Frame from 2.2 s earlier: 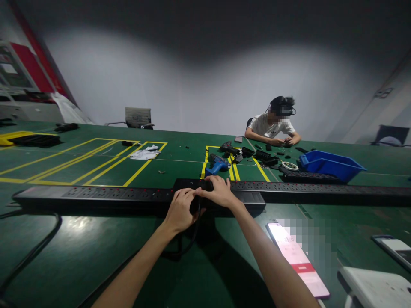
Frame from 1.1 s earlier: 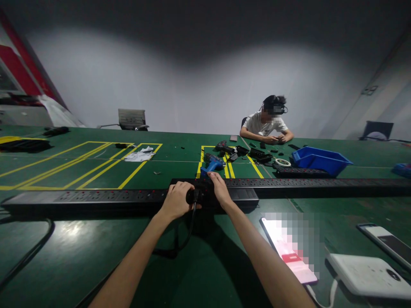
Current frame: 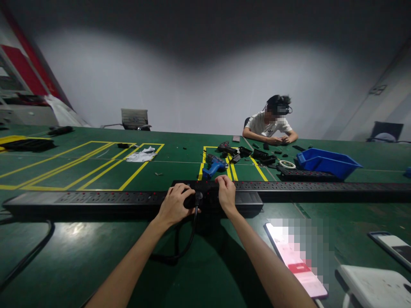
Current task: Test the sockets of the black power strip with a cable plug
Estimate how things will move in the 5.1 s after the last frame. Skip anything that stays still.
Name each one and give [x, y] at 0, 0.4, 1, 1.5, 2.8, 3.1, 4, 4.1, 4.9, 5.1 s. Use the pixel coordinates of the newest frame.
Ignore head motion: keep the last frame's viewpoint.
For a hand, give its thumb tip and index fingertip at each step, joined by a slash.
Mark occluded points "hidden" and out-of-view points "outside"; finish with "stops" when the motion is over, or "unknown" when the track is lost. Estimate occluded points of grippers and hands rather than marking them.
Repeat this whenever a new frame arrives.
left hand: [199, 209]/[196, 193] [199, 210]/[196, 194] [196, 206]/[195, 193] [193, 206]/[195, 194] [188, 201]/[195, 192] [189, 201]/[195, 193] [193, 203]/[195, 192] [191, 202]/[195, 193] [185, 200]/[194, 193] [185, 200]/[194, 192]
right hand: [221, 177]/[216, 180] [222, 176]/[217, 180] [202, 202]/[198, 190] [199, 200]/[198, 193] [193, 197]/[198, 193] [201, 204]/[198, 195] [200, 199]/[197, 194] [201, 206]/[197, 195] [197, 197]/[198, 193] [197, 197]/[198, 192]

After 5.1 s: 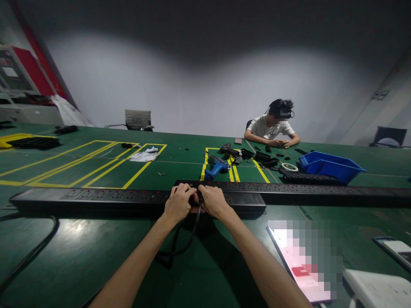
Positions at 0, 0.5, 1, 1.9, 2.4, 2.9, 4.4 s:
black cable plug: [198, 198] [199, 198] [197, 199] [199, 197] [198, 198] [198, 199] [203, 205]
left hand: [188, 199]/[197, 192] [190, 200]/[198, 193] [193, 201]/[198, 192] [190, 200]/[197, 194] [188, 200]/[197, 193] [188, 200]/[198, 193] [198, 204]/[198, 194]
right hand: [200, 197]/[201, 192] [202, 204]/[202, 194] [198, 192]/[202, 194] [201, 203]/[202, 193] [198, 196]/[202, 193] [200, 197]/[201, 193] [196, 208]/[200, 200]

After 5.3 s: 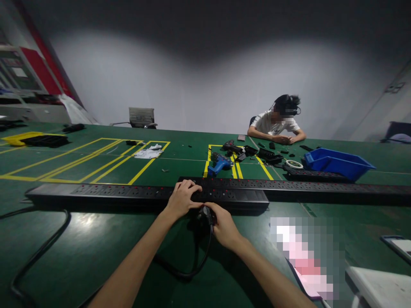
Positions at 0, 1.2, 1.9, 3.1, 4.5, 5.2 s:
long black power strip: [152, 198] [148, 197] [146, 196] [137, 197] stops
left hand: [203, 202]/[201, 191] [200, 203]/[190, 180] [192, 206]/[189, 181] [180, 204]/[178, 184] [180, 203]/[179, 186] [199, 201]/[205, 195]
right hand: [212, 219]/[202, 205] [245, 194]/[249, 190] [257, 193]/[260, 193] [244, 198]/[247, 201] [246, 197]/[249, 201] [248, 199]/[250, 200]

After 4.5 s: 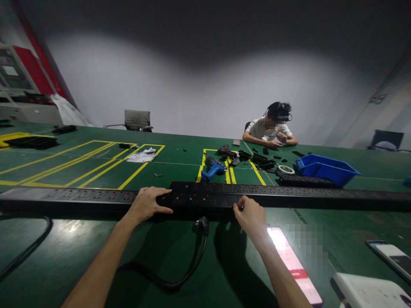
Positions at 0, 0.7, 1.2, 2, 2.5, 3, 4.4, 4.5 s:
black cable plug: [203, 224] [203, 224] [203, 226] [191, 199] stops
left hand: [171, 210]/[171, 191] [189, 207]/[196, 200] [205, 236]/[217, 222] [192, 197]/[195, 190] [192, 195]/[195, 187] [191, 194]/[193, 186] [194, 199]/[196, 189] [195, 198]/[196, 189]

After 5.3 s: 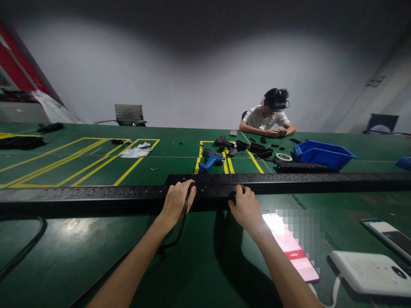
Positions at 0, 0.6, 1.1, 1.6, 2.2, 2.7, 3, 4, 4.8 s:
left hand: [195, 187]/[195, 181] [198, 188]/[197, 182] [198, 189]/[197, 184] [198, 191]/[197, 183] [189, 194]/[192, 186] [184, 187]/[181, 175] [181, 183]/[176, 174] [185, 176]/[186, 171] [188, 176]/[189, 173]
right hand: [233, 199]/[237, 190] [233, 200]/[236, 189] [232, 201]/[235, 189] [221, 185]/[218, 184] [185, 167]/[190, 171] [183, 167]/[188, 172] [183, 168]/[187, 173] [196, 166]/[197, 169] [202, 175]/[202, 173]

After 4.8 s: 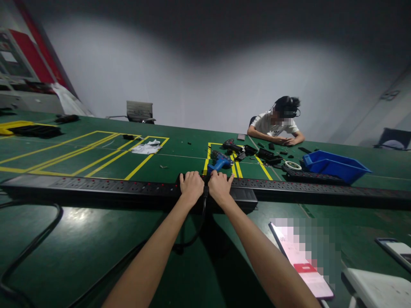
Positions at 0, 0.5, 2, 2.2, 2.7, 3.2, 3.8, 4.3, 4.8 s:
left hand: [199, 176]/[200, 174] [199, 179]/[200, 175] [197, 191]/[204, 181] [197, 191]/[204, 183] [199, 190]/[205, 186] [199, 190]/[205, 187] [198, 190]/[205, 186] [199, 190]/[205, 187] [197, 194]/[204, 187]
right hand: [213, 177]/[212, 175] [207, 169]/[207, 173] [207, 185]/[212, 175] [203, 191]/[209, 174] [215, 179]/[214, 177] [228, 179]/[226, 181] [231, 185]/[225, 186] [224, 198]/[220, 186] [202, 201]/[209, 189]

